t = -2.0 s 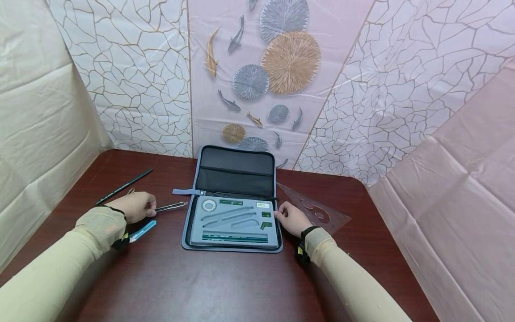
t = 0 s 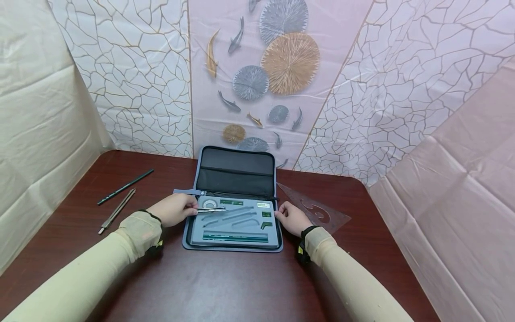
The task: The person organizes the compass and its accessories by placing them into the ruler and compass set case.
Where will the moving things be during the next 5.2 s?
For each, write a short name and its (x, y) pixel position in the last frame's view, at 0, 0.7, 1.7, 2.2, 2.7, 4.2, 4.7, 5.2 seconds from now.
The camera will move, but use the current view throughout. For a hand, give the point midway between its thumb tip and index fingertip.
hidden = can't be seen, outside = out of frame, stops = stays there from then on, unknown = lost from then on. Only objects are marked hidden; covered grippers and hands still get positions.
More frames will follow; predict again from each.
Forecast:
silver metal compass: (204, 210) (228, 213) (232, 214) (229, 201) (224, 197) (234, 184) (245, 205) (247, 209)
left hand: (202, 211) (219, 215) (225, 212) (216, 192) (225, 193) (242, 190) (247, 207) (249, 209)
right hand: (283, 213) (254, 207) (252, 217) (256, 211) (248, 209) (284, 212) stops

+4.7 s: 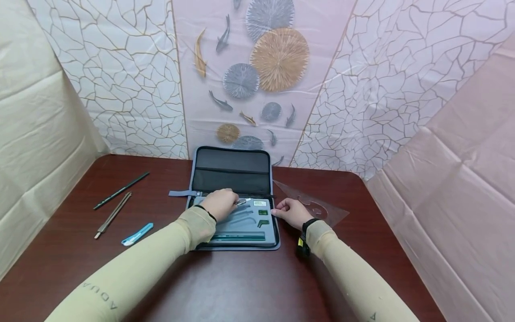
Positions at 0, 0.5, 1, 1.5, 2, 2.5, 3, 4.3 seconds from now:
left hand: (243, 206) (245, 208) (242, 208) (240, 209) (237, 212) (233, 216) stops

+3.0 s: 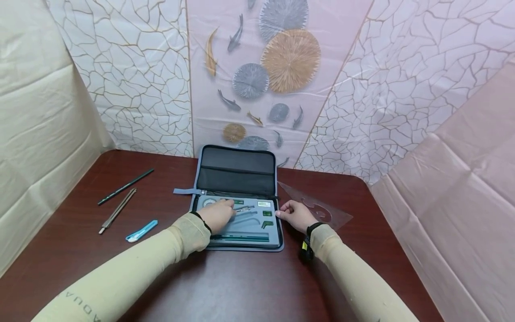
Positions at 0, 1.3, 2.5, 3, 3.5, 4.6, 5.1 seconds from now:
silver metal compass: (239, 211) (239, 213) (225, 213) stops
silver metal divider compass: (117, 210) (117, 210) (117, 210) (109, 221) (118, 220) (136, 215) (140, 211)
left hand: (237, 216) (238, 216) (136, 199) (137, 203) (135, 205) (136, 205) (138, 202)

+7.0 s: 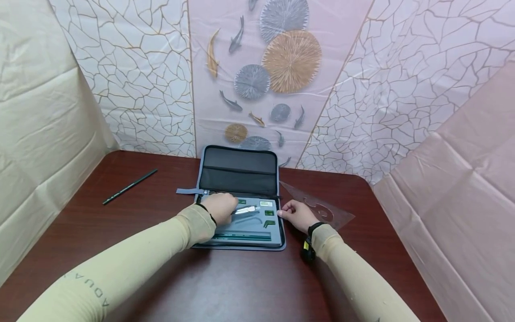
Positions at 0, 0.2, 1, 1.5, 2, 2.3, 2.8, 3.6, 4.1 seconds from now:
silver metal divider compass: (241, 211) (240, 212) (241, 216) (243, 216) (241, 217) (240, 217) (238, 217) (233, 219) (233, 219)
left hand: (237, 212) (236, 214) (238, 216) (240, 215) (235, 222) (234, 223) (233, 222) (188, 192) (148, 187)

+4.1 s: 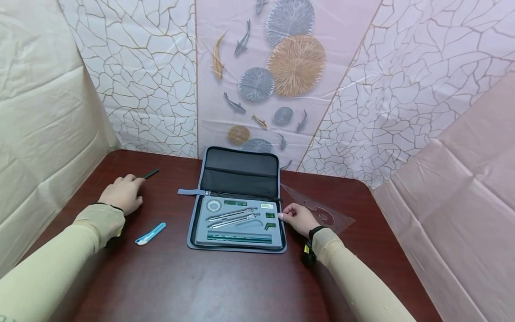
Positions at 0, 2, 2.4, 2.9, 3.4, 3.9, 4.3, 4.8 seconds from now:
dark green pencil: (146, 177) (136, 186) (154, 182) (195, 195) (233, 225) (238, 231) (242, 233) (243, 233)
left hand: (150, 187) (132, 195) (148, 190) (189, 198) (223, 221) (231, 227) (236, 228) (238, 230)

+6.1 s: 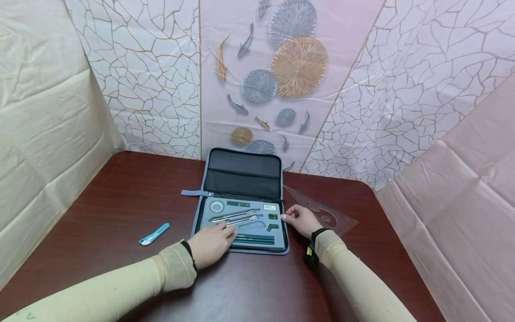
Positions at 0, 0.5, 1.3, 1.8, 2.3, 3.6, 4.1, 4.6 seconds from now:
blue utility knife: (154, 234) (154, 234) (161, 229) (161, 230) (161, 230) (193, 212) (192, 220) (189, 222)
left hand: (238, 236) (220, 227) (172, 228) (169, 230) (167, 229) (203, 212) (204, 217) (199, 218)

